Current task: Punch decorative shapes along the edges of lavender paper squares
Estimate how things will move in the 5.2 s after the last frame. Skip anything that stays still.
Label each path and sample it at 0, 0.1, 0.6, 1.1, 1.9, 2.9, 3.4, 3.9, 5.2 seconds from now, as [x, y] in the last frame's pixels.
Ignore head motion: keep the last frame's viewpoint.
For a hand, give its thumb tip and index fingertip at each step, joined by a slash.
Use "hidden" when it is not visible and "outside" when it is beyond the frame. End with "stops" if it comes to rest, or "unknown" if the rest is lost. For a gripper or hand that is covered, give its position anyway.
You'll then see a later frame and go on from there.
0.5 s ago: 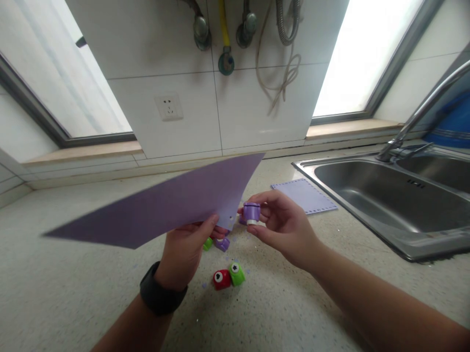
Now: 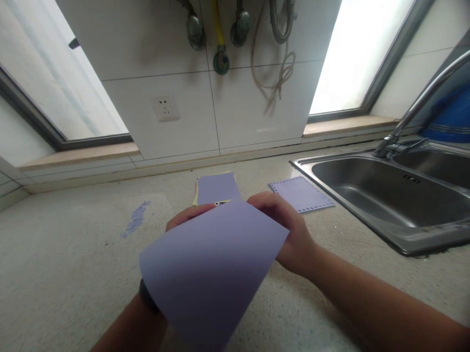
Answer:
lavender paper sheet: [206, 237] [213, 244] [220, 212] [210, 214] [189, 245] [178, 262] [172, 272] [174, 264] [187, 244]
purple craft punch: [247, 211] [247, 211] [247, 211] [247, 210] [239, 222] [235, 231] [235, 230] [235, 230] [229, 241]
right hand: [244, 236]/[250, 212] [245, 232]/[251, 208] [246, 216]/[246, 199] [249, 219]/[248, 205] [238, 237]/[237, 213] [237, 247]/[232, 221] [236, 246]/[232, 221] [234, 246]/[229, 222] [226, 245]/[224, 233]

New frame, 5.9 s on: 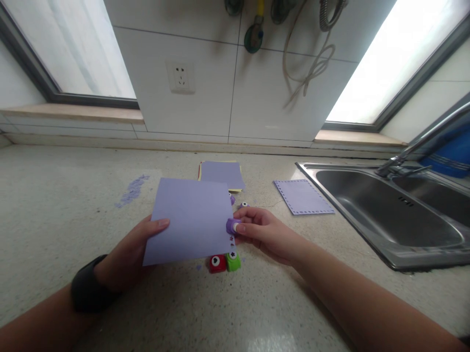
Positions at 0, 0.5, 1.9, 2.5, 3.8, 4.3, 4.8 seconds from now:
lavender paper sheet: [191, 220] [199, 213] [195, 208] stops
left hand: [173, 217]/[187, 213] [191, 228]/[195, 220] [188, 225]/[187, 212] [189, 223]/[186, 202] [189, 224]/[188, 208] [189, 226]/[189, 210] [190, 225]/[189, 214]
right hand: [232, 229]/[234, 223] [232, 227]/[233, 218] [236, 220]/[233, 220] [235, 222]/[232, 220] [235, 223]/[231, 220] [233, 225]/[232, 222] [232, 227]/[231, 223]

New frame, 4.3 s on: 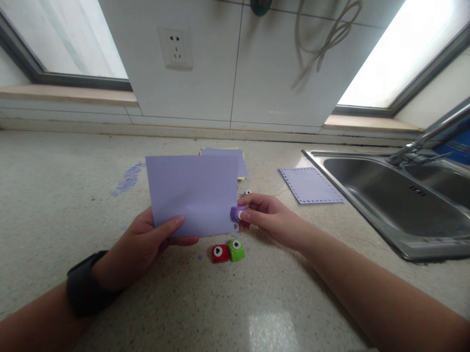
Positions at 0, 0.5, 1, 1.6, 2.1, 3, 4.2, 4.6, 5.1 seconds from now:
purple craft punch: [237, 214] [234, 216] [234, 218] [237, 217] [236, 218] [235, 219] [235, 219] [236, 218] [249, 203]
right hand: [237, 215]/[236, 212] [237, 216]/[235, 212] [237, 219]/[236, 215] [237, 216]/[235, 214] [235, 219]/[234, 217] [233, 220]/[235, 222] [230, 220]/[238, 217] [233, 218]/[235, 214] [247, 198]/[244, 200]

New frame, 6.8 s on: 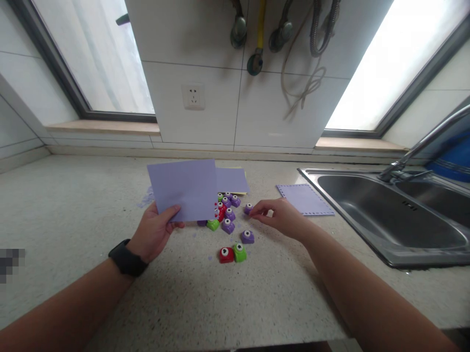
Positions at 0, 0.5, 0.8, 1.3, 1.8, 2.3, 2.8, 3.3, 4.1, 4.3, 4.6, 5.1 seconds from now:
lavender paper sheet: [184, 191] [188, 194] [189, 194] [190, 195] [193, 197] [198, 200] [198, 201] [199, 202] [200, 203] [200, 203] [201, 203] [201, 208]
purple craft punch: [248, 209] [248, 209] [248, 209] [249, 210] [252, 204] [256, 191] [254, 196] [253, 201] [250, 198] [248, 200] [243, 203] [252, 200]
left hand: [184, 206]/[178, 197] [186, 207]/[181, 199] [186, 207]/[181, 199] [188, 207]/[183, 200] [189, 208]/[185, 200] [191, 210]/[188, 203] [192, 211]/[189, 205] [193, 212]/[189, 207] [193, 213]/[190, 209] [194, 212]/[191, 208] [194, 213]/[190, 210] [195, 215]/[192, 217]
right hand: [254, 216]/[250, 216] [250, 220]/[246, 216] [251, 227]/[248, 228] [253, 212]/[249, 209] [250, 208]/[252, 204] [260, 194]/[260, 189] [255, 202]/[257, 191] [250, 212]/[254, 195] [255, 194]/[249, 200] [255, 195]/[248, 202] [246, 204]/[245, 202] [247, 212]/[254, 196]

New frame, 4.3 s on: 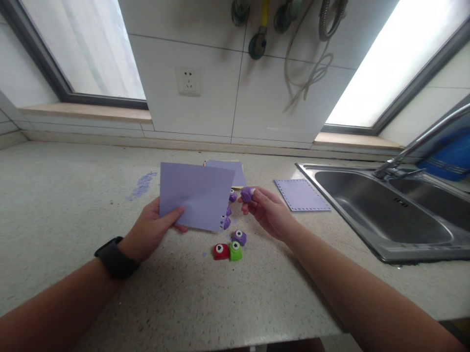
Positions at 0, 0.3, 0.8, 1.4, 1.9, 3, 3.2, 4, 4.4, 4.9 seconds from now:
lavender paper sheet: [195, 197] [195, 197] [196, 202] [194, 207] [194, 209] [196, 203] stops
purple craft punch: [247, 195] [241, 198] [251, 195] [256, 197] [254, 200] [243, 203] [239, 206] [238, 214] stops
left hand: [188, 207]/[185, 202] [188, 208]/[184, 204] [189, 209]/[186, 212] [186, 211]/[183, 224] [185, 212]/[183, 225] [188, 215]/[184, 217] [191, 214]/[184, 214] stops
right hand: [254, 190]/[246, 197] [244, 199]/[242, 197] [245, 208]/[253, 190] [249, 210]/[258, 191] [246, 215]/[255, 193] [240, 210]/[239, 197] [238, 210]/[234, 201] [238, 214]/[233, 212] stops

